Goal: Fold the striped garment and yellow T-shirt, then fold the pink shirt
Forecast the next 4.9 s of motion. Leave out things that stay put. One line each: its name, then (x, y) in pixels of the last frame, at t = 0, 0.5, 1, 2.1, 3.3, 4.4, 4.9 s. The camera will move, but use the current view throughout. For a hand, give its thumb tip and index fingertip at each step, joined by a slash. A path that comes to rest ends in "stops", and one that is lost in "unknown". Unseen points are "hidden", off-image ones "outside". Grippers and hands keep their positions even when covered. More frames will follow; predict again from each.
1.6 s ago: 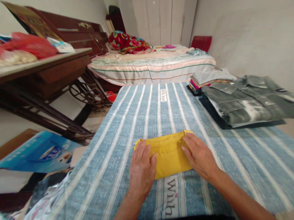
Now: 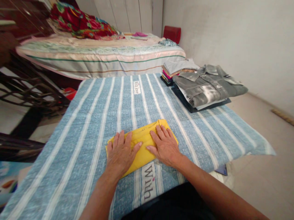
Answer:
yellow T-shirt: (142, 147) (140, 149) (142, 151) (142, 151) (145, 152) (145, 155) (146, 155)
left hand: (138, 143)/(130, 134) (133, 135)/(128, 130) (110, 138)/(110, 134) (108, 143)/(110, 141) (110, 171)/(110, 171) (117, 191)/(112, 201) (113, 198)/(113, 201)
right hand: (147, 148)/(152, 132) (147, 148)/(151, 133) (148, 150)/(152, 135) (150, 150)/(152, 136) (178, 151)/(181, 154) unknown

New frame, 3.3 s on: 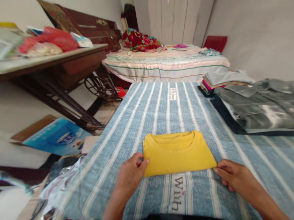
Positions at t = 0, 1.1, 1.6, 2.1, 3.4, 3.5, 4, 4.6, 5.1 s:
yellow T-shirt: (176, 155) (179, 158) (180, 159) (175, 153) (172, 148) (170, 145) (174, 144) stops
left hand: (146, 160)/(145, 159) (149, 180)/(145, 186) (145, 184)/(146, 187) (142, 175)/(143, 180) unknown

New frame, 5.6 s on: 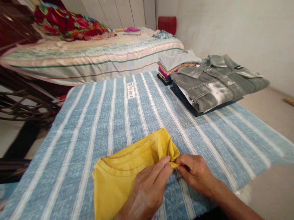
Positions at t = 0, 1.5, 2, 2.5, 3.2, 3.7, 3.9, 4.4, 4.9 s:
yellow T-shirt: (133, 171) (133, 179) (110, 104) (125, 120) (119, 119) (123, 139) (124, 137) (122, 136) (128, 134)
left hand: (164, 176)/(173, 166) (104, 176)/(99, 174) (64, 98)/(63, 88) (99, 115)/(97, 112) (86, 112)/(84, 111) unknown
right hand: (178, 165)/(178, 169) (160, 147)/(165, 146) (143, 87)/(145, 83) (145, 105)/(145, 106) (140, 104)/(140, 107) (164, 150)/(149, 149) (163, 146)/(155, 153) (157, 135)/(148, 145) (151, 108)/(148, 112)

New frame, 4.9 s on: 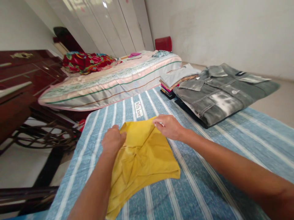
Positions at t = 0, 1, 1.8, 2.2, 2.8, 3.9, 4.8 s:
yellow T-shirt: (142, 156) (145, 155) (145, 156) (145, 159) (142, 155) (139, 165) (141, 164)
left hand: (127, 133)/(124, 130) (157, 134)/(160, 136) (158, 134)/(161, 138) (155, 138)/(162, 133) (141, 183)/(147, 171) (157, 175)/(161, 171) (180, 175)/(174, 157)
right hand: (160, 126)/(158, 130) (161, 138)/(163, 141) (163, 138)/(163, 141) (163, 138)/(163, 142) (160, 149)/(161, 144) (154, 153)/(157, 153) (155, 161)/(157, 161)

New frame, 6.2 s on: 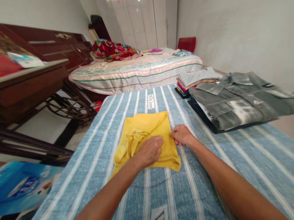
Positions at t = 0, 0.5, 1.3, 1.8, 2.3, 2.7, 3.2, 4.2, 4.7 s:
yellow T-shirt: (147, 137) (148, 139) (149, 139) (149, 142) (147, 144) (149, 143) (150, 144) (148, 148) (148, 148)
left hand: (161, 148)/(165, 145) (171, 131)/(173, 130) (155, 151)/(159, 146) (160, 169)/(165, 161) (142, 162)/(145, 152) (133, 157)/(137, 152) (130, 158)/(136, 156) (128, 143)/(128, 143) (130, 146)/(128, 137)
right hand: (171, 135)/(172, 139) (172, 136)/(174, 142) (177, 166)/(179, 162) (182, 165)/(180, 164) (179, 171)/(175, 168) (165, 167)/(164, 170) (167, 169)/(162, 169) (145, 123)/(143, 120) unknown

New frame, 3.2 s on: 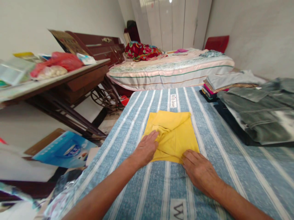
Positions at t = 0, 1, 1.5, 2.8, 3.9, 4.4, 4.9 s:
yellow T-shirt: (171, 137) (168, 140) (168, 141) (169, 138) (169, 137) (167, 134) (169, 164)
left hand: (152, 145)/(156, 145) (151, 132)/(151, 132) (152, 136)/(151, 128) (141, 149)/(142, 146) (134, 164)/(150, 155) (137, 153)/(147, 152) unknown
right hand: (186, 163)/(181, 162) (168, 117)/(166, 115) unknown

